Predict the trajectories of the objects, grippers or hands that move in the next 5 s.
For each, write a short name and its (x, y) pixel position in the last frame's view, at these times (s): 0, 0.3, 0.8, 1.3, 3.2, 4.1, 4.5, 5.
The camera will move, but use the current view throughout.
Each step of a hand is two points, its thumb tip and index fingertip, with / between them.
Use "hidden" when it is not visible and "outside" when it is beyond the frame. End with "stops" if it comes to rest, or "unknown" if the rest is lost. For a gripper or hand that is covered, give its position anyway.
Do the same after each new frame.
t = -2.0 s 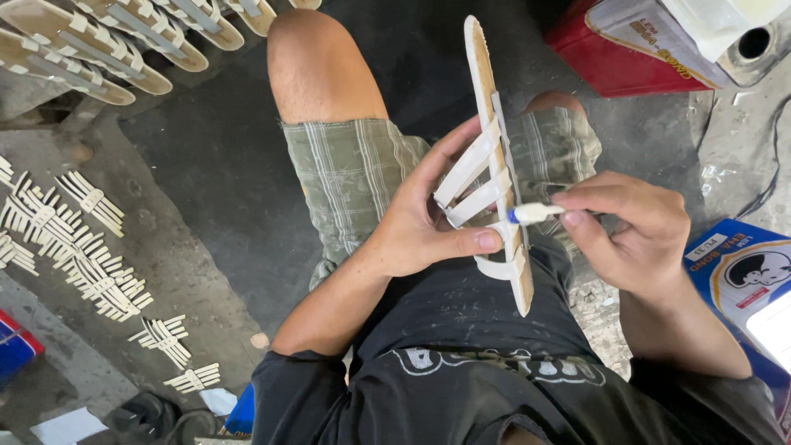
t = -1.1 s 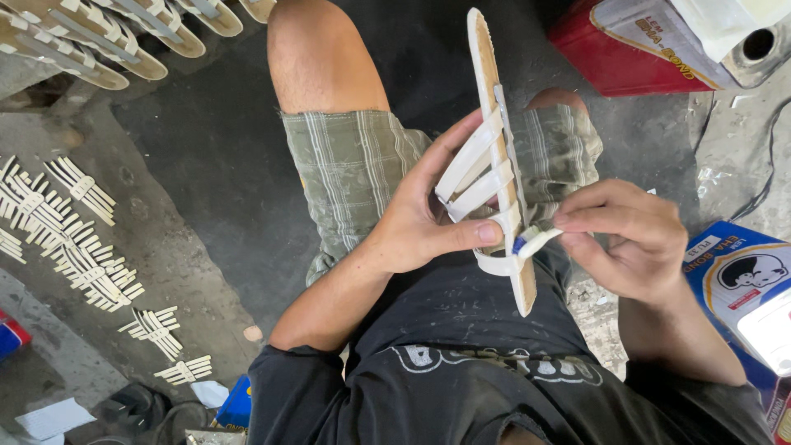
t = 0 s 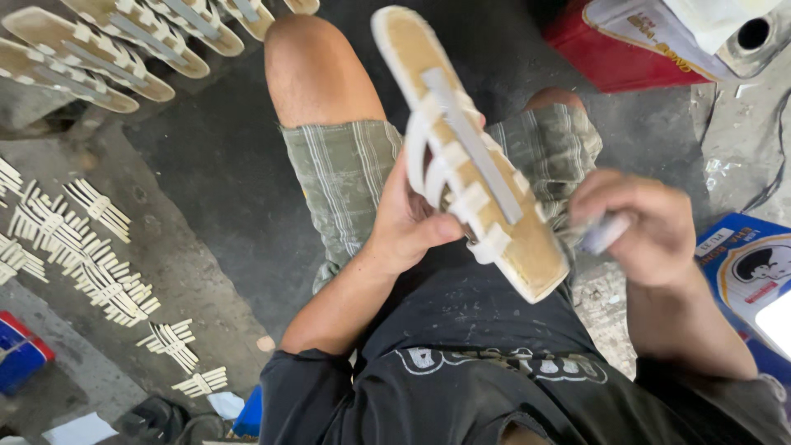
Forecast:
white strappy sandal with tan sole: (467, 155) (466, 175) (502, 124) (419, 113) hidden hidden hidden hidden
white strappy sandal with tan sole: hidden hidden hidden hidden hidden (518, 139) (472, 189) (488, 179)
white toothbrush with blue bristles: (608, 230) (605, 91) (698, 55) (626, 65) (513, 99) (598, 194) (647, 128) (656, 131)
left hand: (457, 229)/(443, 116) (509, 237)/(411, 121) (442, 221)/(451, 191) (371, 169)/(269, 101) unknown
right hand: (595, 221)/(579, 212) (571, 136)/(547, 109) (563, 131)/(616, 95) (546, 114)/(588, 79) (475, 107)/(494, 106) (524, 238)/(569, 218) (641, 149)/(683, 128) outside

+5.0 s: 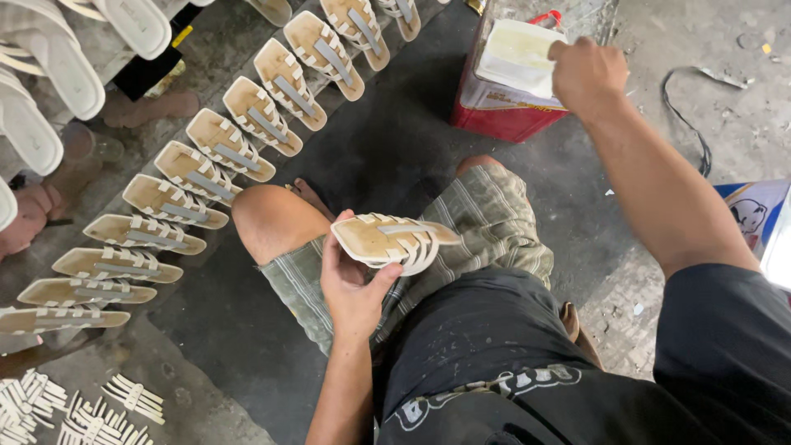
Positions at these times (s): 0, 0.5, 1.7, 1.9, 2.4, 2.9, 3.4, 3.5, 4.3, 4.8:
white strappy sandal with tan sole: (395, 239) (396, 221) (400, 224) (407, 232) (413, 244) (412, 244) (434, 261) (437, 266) (417, 274) (406, 285)
white toothbrush with blue bristles: (516, 165) (518, 166) (463, 243) (465, 242) (474, 243) (470, 252) (471, 241) (473, 242) hidden hidden
left hand: (397, 267)/(347, 219) (424, 261)/(371, 232) (440, 274)/(400, 252) (441, 282)/(398, 252) (441, 294)/(394, 247) (444, 293)/(390, 232) (446, 309)/(414, 226) (445, 312)/(416, 224) (356, 236)/(401, 223) (355, 243)/(386, 225)
right hand: (564, 59)/(552, 50) (532, 174)/(526, 158) (466, 243)/(461, 234) (469, 242)/(464, 233) (476, 245)/(472, 234) (473, 252)/(471, 241) (474, 236)/(473, 228) (477, 235)/(476, 226) (538, 88)/(531, 77) (591, 75)/(587, 67)

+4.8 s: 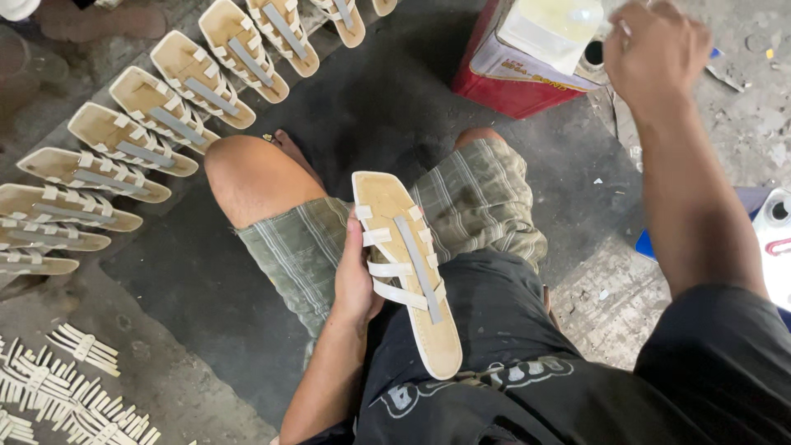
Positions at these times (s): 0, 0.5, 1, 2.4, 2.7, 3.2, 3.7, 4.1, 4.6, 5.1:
white strappy sandal with tan sole: (405, 268) (437, 258) (432, 260) (439, 268) (418, 257) (402, 250) (399, 257) (426, 243) (429, 249) (434, 252)
white toothbrush with blue bristles: hidden (483, 203) (480, 206) (456, 176) (448, 230) (516, 115) (512, 143) (510, 164) (467, 214) (470, 220)
left hand: (352, 222)/(385, 201) (406, 226)/(403, 174) (408, 232)/(403, 174) (389, 238)/(404, 187) (355, 218)/(375, 178) (329, 207)/(394, 182) (350, 220)/(364, 176) (399, 216)/(384, 164) (401, 226)/(390, 172) (403, 229)/(389, 173)
right hand: (623, 41)/(619, 32) (492, 203)/(493, 193) (491, 199)/(493, 191) (470, 187)/(469, 181) (457, 219)/(456, 214) (526, 122)/(532, 119) (612, 19)/(609, 9) (516, 167)/(521, 162) (477, 211)/(478, 203) (478, 211)/(480, 205)

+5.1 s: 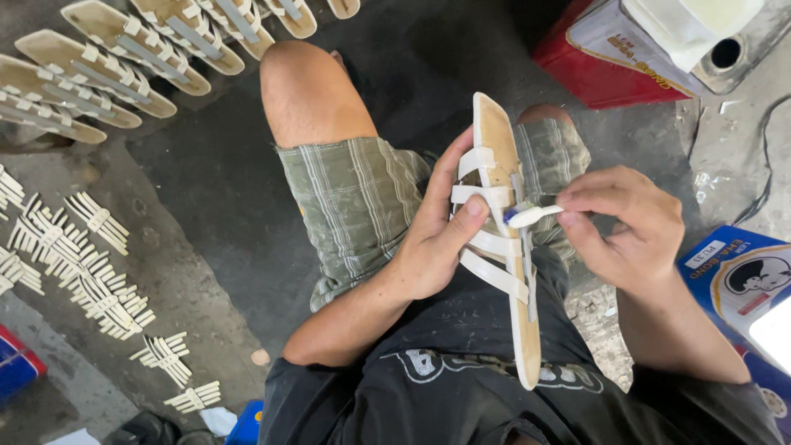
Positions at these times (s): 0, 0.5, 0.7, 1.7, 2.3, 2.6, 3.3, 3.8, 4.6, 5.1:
white strappy sandal with tan sole: (504, 235) (513, 237) (504, 240) (499, 225) (496, 240) (446, 182) (452, 195) (495, 202) (496, 201) (470, 187)
white toothbrush with blue bristles: (552, 210) (561, 201) (546, 209) (554, 240) (549, 187) (545, 246) (548, 222) (551, 204) (562, 213) (558, 233)
left hand: (482, 202)/(474, 133) (492, 212)/(481, 143) (473, 206)/(470, 136) (482, 236)/(473, 155) (464, 229)/(457, 151) (394, 153)/(404, 96) (432, 178)/(421, 123) (492, 216)/(454, 120) (496, 220)/(449, 119) (489, 247)/(419, 151)
right hand: (563, 203)/(572, 197) (573, 200)/(581, 191) (553, 206)/(563, 197) (569, 232)/(578, 223) (557, 203)/(558, 192) (556, 247)/(558, 238) (783, 38)/(783, 30) (569, 205)/(568, 192) (575, 207)/(579, 197) (570, 229)/(577, 218)

